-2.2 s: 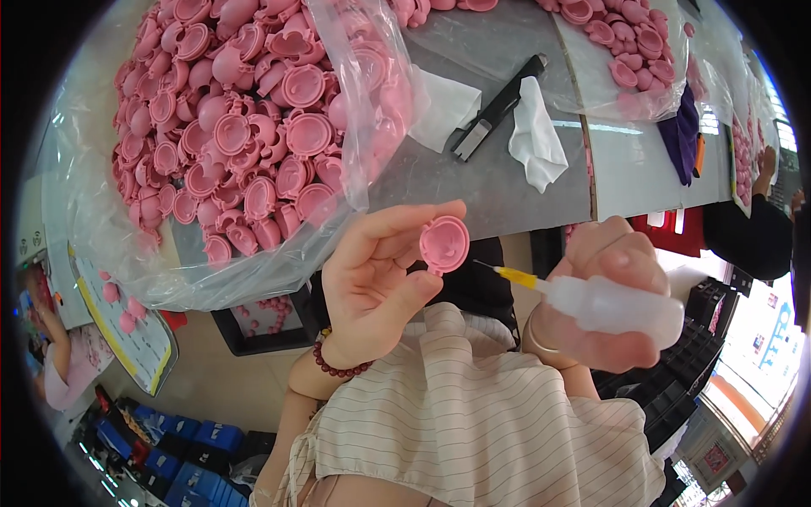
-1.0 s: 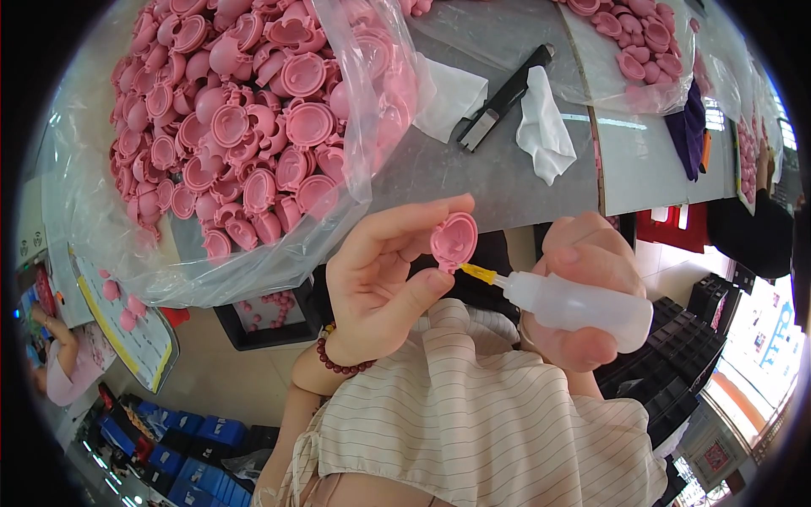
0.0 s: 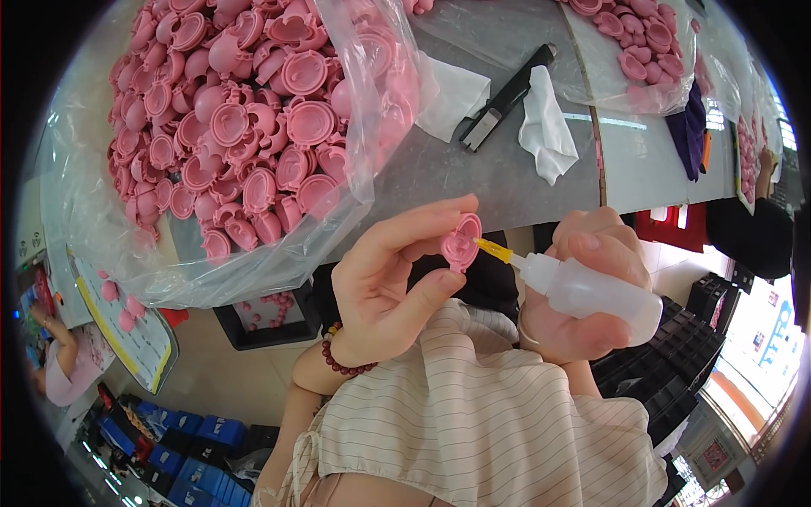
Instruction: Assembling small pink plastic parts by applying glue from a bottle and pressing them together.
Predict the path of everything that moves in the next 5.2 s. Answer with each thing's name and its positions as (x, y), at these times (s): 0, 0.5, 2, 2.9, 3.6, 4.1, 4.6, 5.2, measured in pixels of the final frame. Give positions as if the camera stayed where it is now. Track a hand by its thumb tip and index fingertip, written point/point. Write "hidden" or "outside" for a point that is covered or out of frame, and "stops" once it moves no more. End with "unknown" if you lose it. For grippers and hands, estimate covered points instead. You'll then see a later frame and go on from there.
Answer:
glue bottle with yellow nozzle: (592, 294) (689, 167) (678, 157) (678, 157) (671, 184) (606, 190) (613, 202) (603, 200)
pink rimmed half-shell: (461, 242) (449, 263) (465, 259) (470, 233) (442, 284) (449, 267) (134, 347) (128, 299)
pink domed half-shell: hidden hidden (601, 207) (475, 250) (447, 291) (451, 271) (137, 348) (128, 299)
pink rimmed half-shell: (217, 245) (217, 245) (217, 245) (217, 245) (217, 245) (217, 245) (217, 245) (188, 272)
left hand: (456, 276)/(451, 216) (418, 282)/(435, 198) (458, 298)/(448, 217) (476, 279)/(459, 201) (435, 309)/(452, 261) (437, 318)/(455, 234) (149, 359)/(127, 323) (224, 256)/(200, 243)
right hand: (611, 377)/(578, 227) (697, 180)/(709, 169) (591, 221)/(606, 177) (578, 251)/(594, 244) (689, 179)/(666, 137) (623, 192)/(582, 146) (642, 192)/(598, 138) (628, 190)/(587, 145)

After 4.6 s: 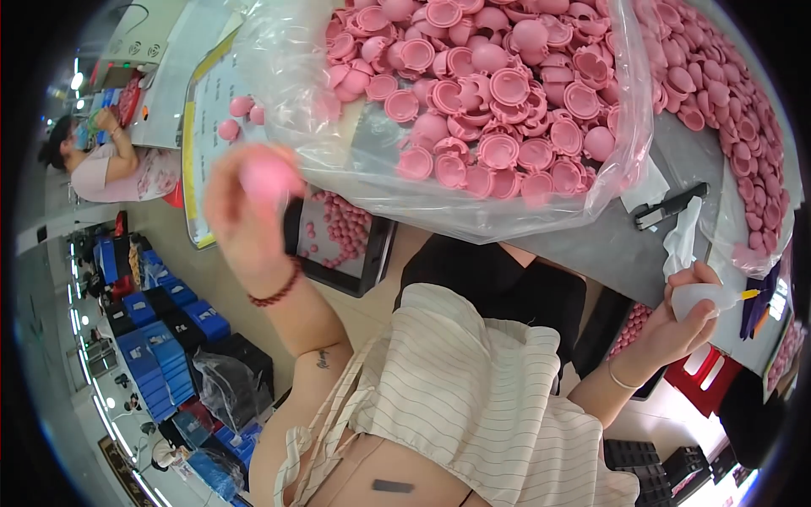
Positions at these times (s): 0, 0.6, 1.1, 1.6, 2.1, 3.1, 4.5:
glue bottle with yellow nozzle: (703, 300) (698, 297) (686, 312) (668, 381) (669, 383) (670, 373) (748, 290)
pink rimmed half-shell: (267, 180) (260, 145) stops
pink domed half-shell: (270, 184) (260, 145) stops
pink rimmed half-shell: (414, 162) (410, 160) (532, 355) (600, 299) (599, 303) (598, 296) (577, 298)
left hand: (281, 201)/(277, 155) (414, 172)/(406, 146) (490, 365)/(529, 342) (581, 333)/(601, 272) (579, 324)/(608, 274) (578, 317)/(603, 272) (557, 324)/(582, 262)
right hand: (715, 308)/(703, 262) (708, 303)/(694, 263) (695, 327)/(697, 282) (622, 446)/(659, 365) (631, 451)/(665, 355) (642, 422)/(666, 348) (671, 280)/(689, 270)

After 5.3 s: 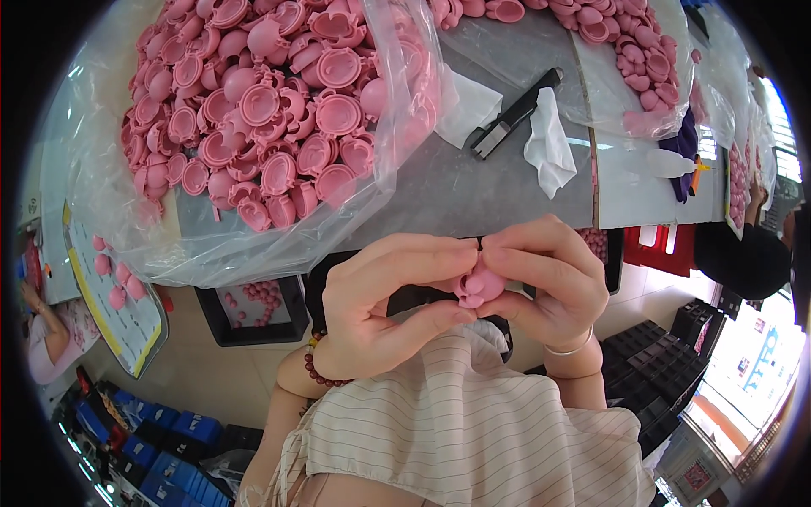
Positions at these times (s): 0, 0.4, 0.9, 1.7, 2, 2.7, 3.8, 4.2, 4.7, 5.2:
glue bottle with yellow nozzle: (668, 164) (668, 164) (668, 164) (656, 194) (565, 193) (577, 275) (593, 172) (653, 193) (635, 227) (632, 246)
crumpled white tissue: (550, 144) (550, 144) (550, 144) (550, 144) (550, 144) (488, 265) (560, 146) (547, 118) stops
pink rimmed half-shell: (469, 285) (474, 281) (460, 256) (432, 286) (431, 280) (456, 285) (441, 281) (132, 285) (107, 262) (107, 262)
pink domed half-shell: (487, 281) (490, 278) (463, 272) (435, 290) (432, 284) (458, 287) (442, 284) (134, 287) (107, 262) (107, 262)
left hand: (461, 306)/(462, 255) (469, 300)/(474, 251) (478, 318)/(467, 235) (433, 354)/(449, 255) (435, 341)/(444, 249) (463, 329)/(464, 252) (457, 329)/(442, 252) (161, 297)/(134, 265) (172, 222)/(144, 205) (222, 189)/(204, 163)
right hand: (475, 317)/(497, 256) (480, 304)/(498, 255) (529, 272)/(538, 275) (671, 194)/(657, 163) (575, 201)/(561, 162) (602, 332)/(539, 266) (608, 163)/(588, 148) (676, 198)/(645, 163) (668, 236)/(631, 188) (659, 258)/(631, 211)

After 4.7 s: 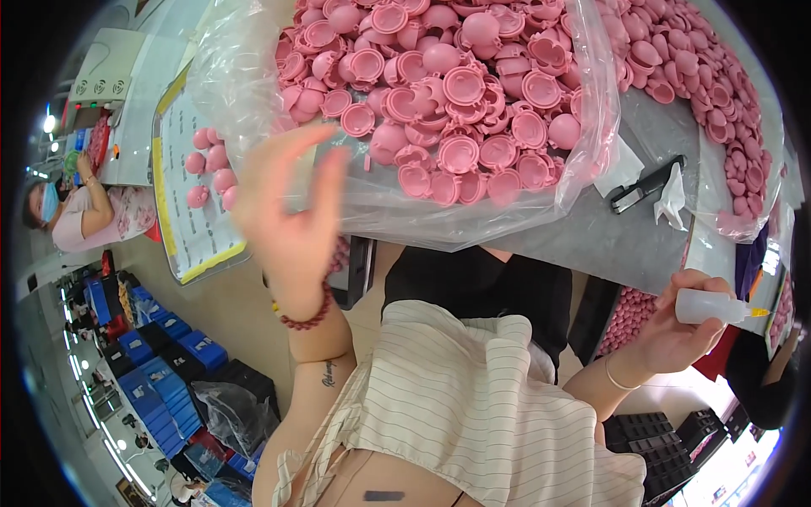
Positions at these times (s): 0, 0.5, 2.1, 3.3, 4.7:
glue bottle with yellow nozzle: (710, 307) (703, 321) (714, 360) (707, 356) (684, 363)
pink rimmed half-shell: (357, 119) (360, 124) hidden hidden (593, 302)
left hand: (322, 149)/(300, 119) (389, 141)/(384, 109) (588, 454)/(632, 440) (583, 489)/(634, 482) (583, 327)/(594, 266)
right hand: (727, 323)/(712, 277) (715, 339)/(706, 295) (722, 408)/(729, 345) (720, 397)/(724, 337) (648, 435)/(660, 343)

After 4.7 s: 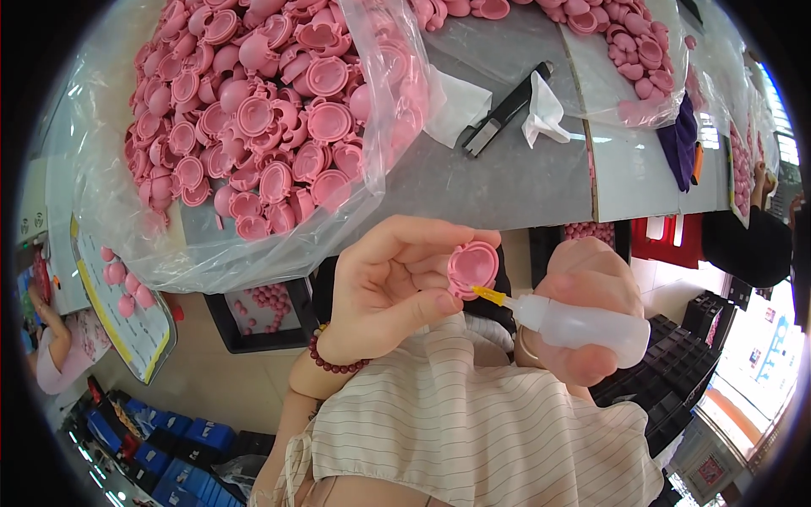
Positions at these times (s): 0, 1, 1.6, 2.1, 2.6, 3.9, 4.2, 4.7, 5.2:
glue bottle with yellow nozzle: (585, 327) (603, 312) (663, 152) (653, 144) stops
pink rimmed half-shell: (473, 269) (463, 260) (433, 244) (375, 231) (378, 238) (378, 251) (386, 245) (440, 256) (463, 264)
pink domed half-shell: hidden hidden hidden hidden hidden (550, 101) (518, 181) (520, 247) (486, 266)
left hand: (463, 304)/(455, 230) (453, 295)/(449, 236) (433, 281)/(408, 212) (376, 278)/(339, 196) (374, 285)/(334, 200) (375, 293)/(349, 205) (384, 288)/(357, 190) (437, 292)/(421, 227) (455, 292)/(459, 237)
right hand: (594, 406)/(571, 290) (626, 370)/(589, 279) (659, 157)/(677, 152) (593, 390)/(583, 412) outside (566, 103)/(560, 92) (535, 209)/(519, 193) (497, 280)/(515, 210) (475, 301)/(487, 237)

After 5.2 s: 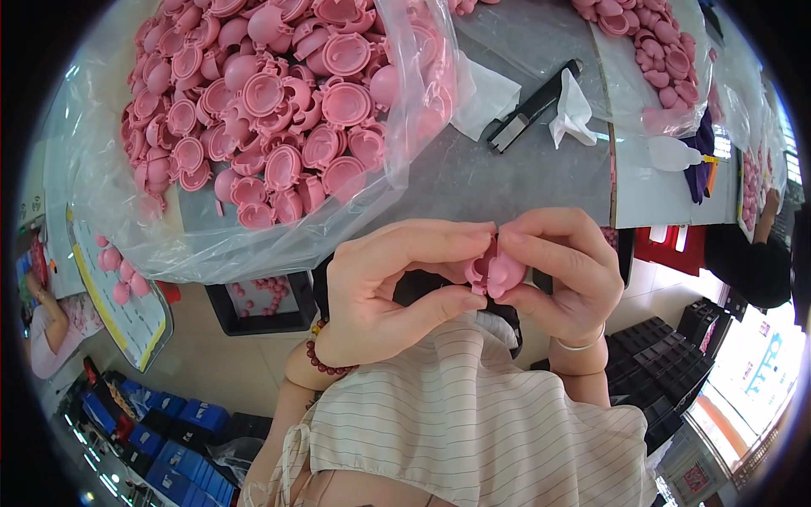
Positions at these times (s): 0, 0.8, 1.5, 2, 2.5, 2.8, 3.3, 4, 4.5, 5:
glue bottle with yellow nozzle: (673, 155) (673, 155) (690, 165) (596, 191) (588, 196) (589, 199) (587, 199) (583, 239) (542, 277) (523, 293)
pink rimmed half-shell: (482, 267) (477, 260) (423, 290) (417, 299) (112, 283) (112, 258) (102, 253) stops
pink domed half-shell: (506, 271) (480, 276) (425, 296) (418, 303) (114, 285) (112, 258) (102, 253) stops
pink rimmed half-shell: (188, 155) (188, 155) (188, 155) (188, 155) (188, 155) (188, 155) (194, 162) (274, 302) (443, 279) (449, 273)
left hand: (470, 295)/(480, 240) (485, 321)/(475, 233) (371, 333)/(450, 251) (393, 356)/(450, 253) (136, 276)/(116, 264) (122, 252)/(108, 238) (204, 188)/(192, 173) (255, 309)/(227, 279) (414, 274)/(432, 237) (444, 308)/(437, 220)
right hand: (491, 306)/(509, 242) (528, 289)/(542, 292) (665, 154)/(680, 151) (606, 199)/(579, 149) (614, 194)/(578, 150) (609, 197)/(573, 153) (605, 202)/(573, 159) (615, 257)/(559, 196) (572, 290)/(510, 243) (538, 326)/(494, 250)

